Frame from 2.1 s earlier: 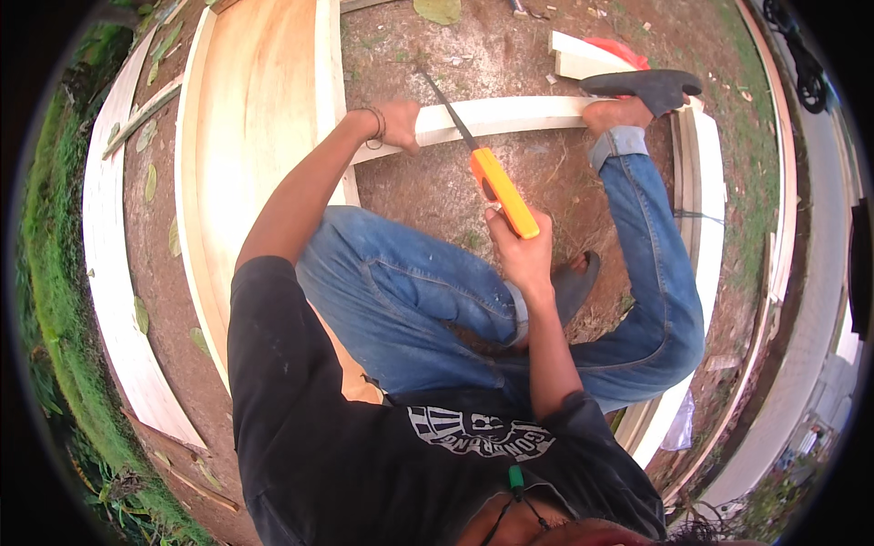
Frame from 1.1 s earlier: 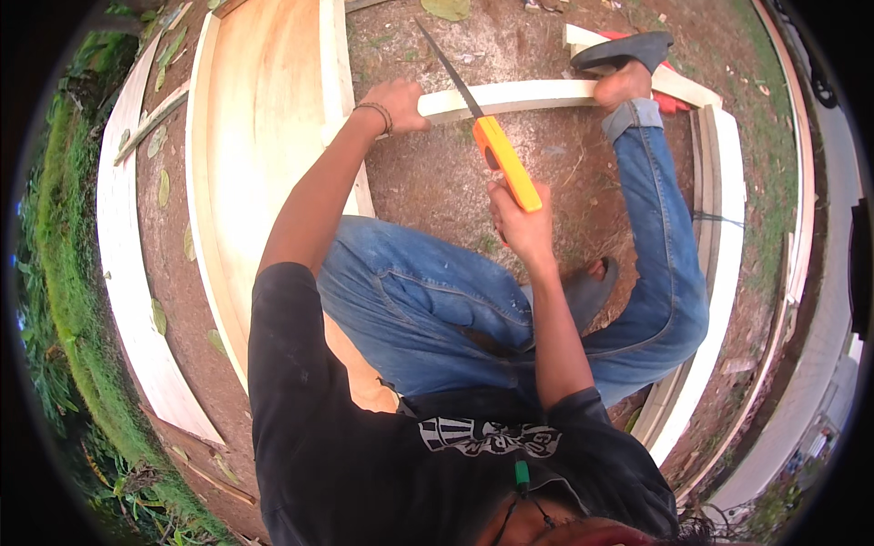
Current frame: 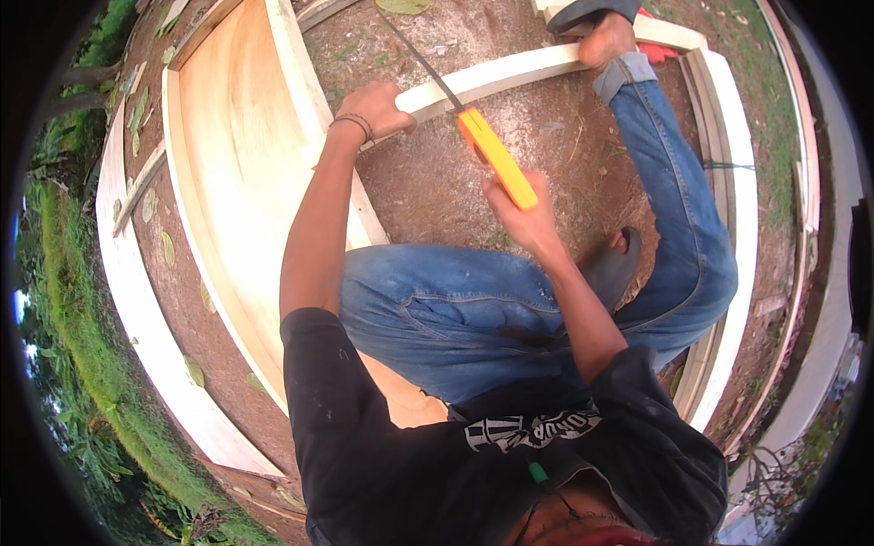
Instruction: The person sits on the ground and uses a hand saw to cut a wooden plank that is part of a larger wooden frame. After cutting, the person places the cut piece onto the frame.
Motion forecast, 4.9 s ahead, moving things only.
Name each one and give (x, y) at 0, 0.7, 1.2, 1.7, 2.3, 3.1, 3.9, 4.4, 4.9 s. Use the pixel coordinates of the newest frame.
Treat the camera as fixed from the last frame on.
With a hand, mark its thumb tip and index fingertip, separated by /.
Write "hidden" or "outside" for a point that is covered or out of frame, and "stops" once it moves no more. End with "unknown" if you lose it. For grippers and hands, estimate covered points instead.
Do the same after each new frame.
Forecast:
hand saw with orange handle: (471, 121) (524, 263) (504, 219) (475, 162) (468, 147) (460, 112) (509, 185) (469, 121) (464, 102)
long pale wooden plank: (475, 82) (457, 90) (458, 88) (469, 92) (473, 93) (479, 91) (463, 95) (473, 90) (486, 80)
left hand: (407, 130)/(393, 115) (394, 144)/(379, 129) (391, 143)/(379, 128) (401, 144)/(387, 128) (402, 143)/(389, 127) (408, 143)/(392, 129) (406, 138)/(391, 123) (412, 129)/(400, 116) (415, 121)/(402, 106)
right hand: (486, 194)/(495, 209) (539, 321)/(535, 317) (525, 284)/(520, 281) (495, 232)/(498, 236) (482, 219)/(493, 226) (482, 189)/(491, 204) (531, 261)/(535, 265) (496, 202)/(505, 204) (491, 186)/(502, 204)

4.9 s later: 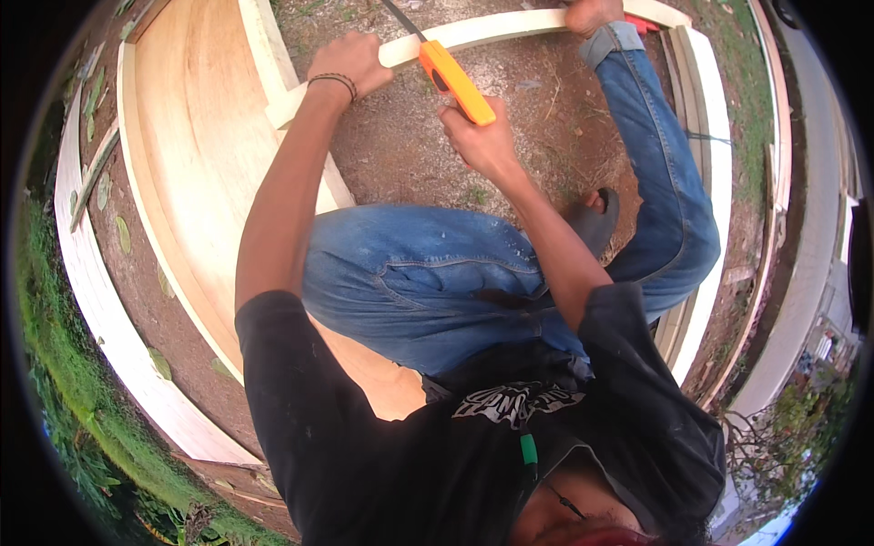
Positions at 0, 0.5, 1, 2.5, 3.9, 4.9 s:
hand saw with orange handle: (433, 53) (458, 101) (507, 178) (475, 135) (469, 123) (473, 121)
long pale wooden plank: (453, 34) (445, 43) (428, 41) (441, 49) (444, 45) (431, 40)
left hand: (376, 77)/(362, 63) (370, 78)/(362, 70) (356, 88)/(348, 74) (365, 106)/(357, 94) (377, 109)/(364, 76) (376, 95)/(357, 65)
right hand: (461, 140)/(472, 159) (474, 171)/(488, 190) (524, 250)/(519, 247) (496, 208)/(497, 210) (482, 180)/(489, 194) (493, 188)/(497, 200)

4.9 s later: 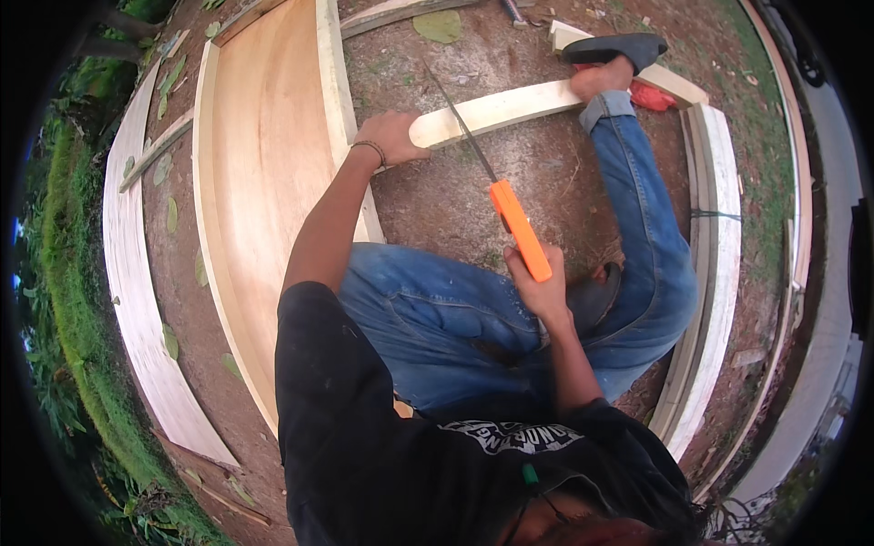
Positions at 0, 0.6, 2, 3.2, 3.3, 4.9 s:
hand saw with orange handle: (501, 191) (478, 159) (488, 161) (539, 248) (549, 264) (543, 259)
left hand: (427, 155)/(416, 125) (429, 173)/(417, 144) (428, 163)/(417, 134) stops
right hand: (508, 251)/(510, 263) (485, 209)/(490, 222) (495, 212)/(497, 217) (540, 302)/(547, 312) (549, 321)/(556, 331) (548, 318)/(554, 318)

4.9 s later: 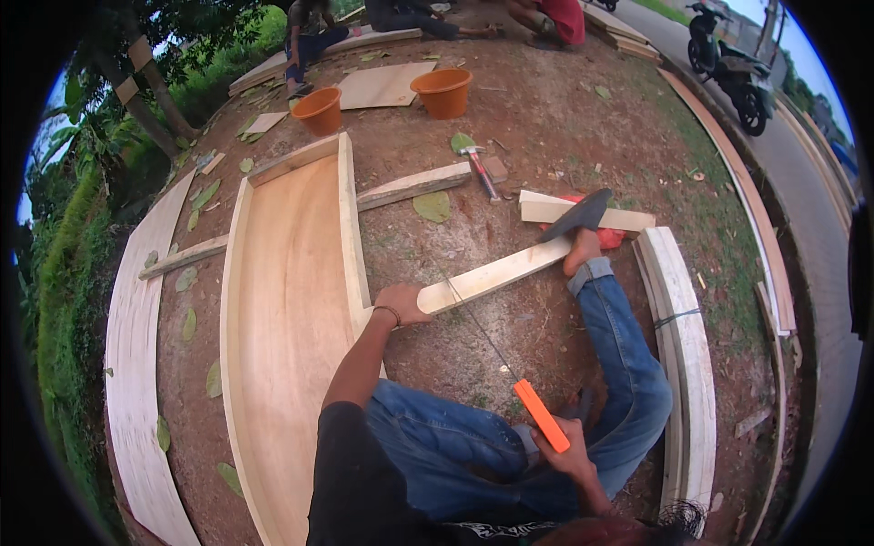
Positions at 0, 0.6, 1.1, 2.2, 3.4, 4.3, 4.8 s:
hand saw with orange handle: (523, 389) (524, 385) (542, 412) (533, 398) (546, 389) (561, 362) (506, 369)
left hand: (431, 321)/(419, 295) (429, 317)/(419, 282) (437, 310)/(423, 284) (439, 312)/(431, 285) (439, 245)/(393, 182) (383, 287)/(342, 272) (433, 346)/(424, 320)
right hand: (532, 435)/(538, 435) (531, 433)/(538, 437) (549, 459)/(549, 456) (540, 444)/(544, 446) (558, 435)/(561, 443) (555, 411)/(561, 413) (500, 422)/(507, 402)

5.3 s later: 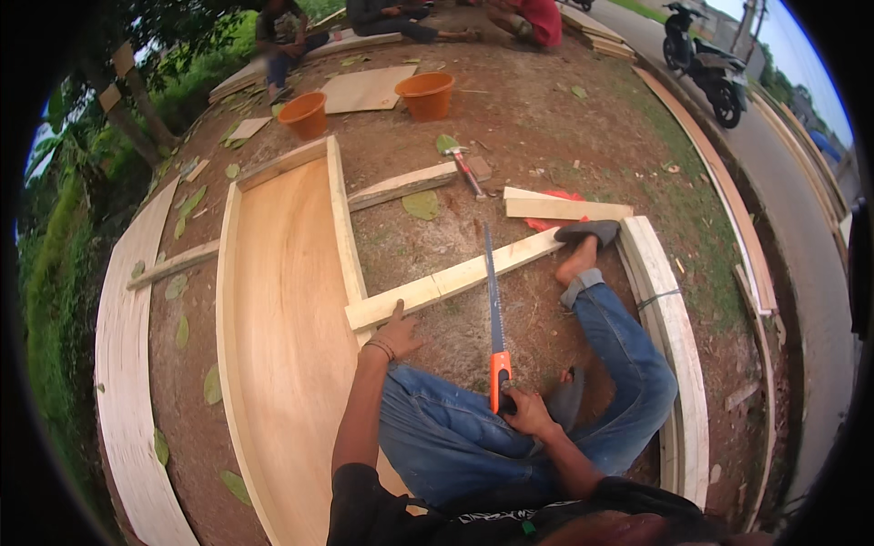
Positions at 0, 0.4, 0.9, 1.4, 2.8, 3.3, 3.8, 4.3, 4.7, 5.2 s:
hand saw with orange handle: (500, 360) (497, 359) (502, 352) (562, 229) (553, 359) (537, 352) (506, 362) (523, 398) (532, 407) (526, 401)
long pale wooden plank: (463, 276) (455, 275) (449, 273) (452, 270) (447, 277) (440, 274) (445, 278) (445, 283) (446, 289) (443, 292)
left hand: (417, 343)/(408, 321) (400, 334)/(391, 298) (392, 334)/(377, 288) (392, 330)/(380, 285) (496, 404)/(488, 392) (380, 317)/(375, 288) (389, 317)/(384, 288) (394, 322)/(388, 298) (395, 329)/(391, 305) (395, 334)/(389, 309)
right hand: (498, 412)/(501, 391) (489, 407)/(501, 394) (492, 399)/(505, 391) (551, 268)/(543, 282) (550, 400)/(549, 399) (537, 396)/(540, 406) (519, 403)/(522, 415) (536, 442)/(542, 441) (550, 449)/(555, 446) (542, 435)/(549, 437)

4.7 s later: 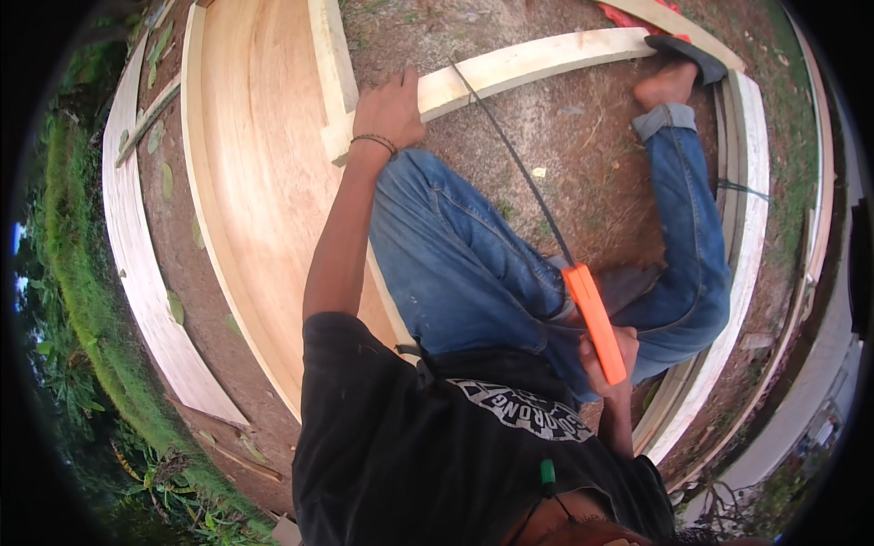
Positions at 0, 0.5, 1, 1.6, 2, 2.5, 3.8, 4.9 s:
hand saw with orange handle: (576, 277) (573, 268) (539, 207) (486, 115) (486, 118) (528, 136) (560, 217) (551, 200)
long pale wooden plank: (493, 72) (488, 76) (489, 75) (497, 83) (505, 81) (507, 76) stops
left hand: (412, 118)/(408, 85) (410, 125)/(405, 90) (410, 127)/(403, 83) (416, 132)/(413, 99) (418, 129)/(414, 97) (419, 124)/(416, 88) (450, 117)/(436, 83) (452, 121)/(453, 73)
right hand: (579, 346)/(586, 342) (577, 326)/(584, 330) (551, 266)/(548, 262) (499, 187)/(498, 185) (497, 179)/(497, 182) (525, 195)/(528, 203) (560, 281)/(564, 291) (547, 273)/(554, 280)

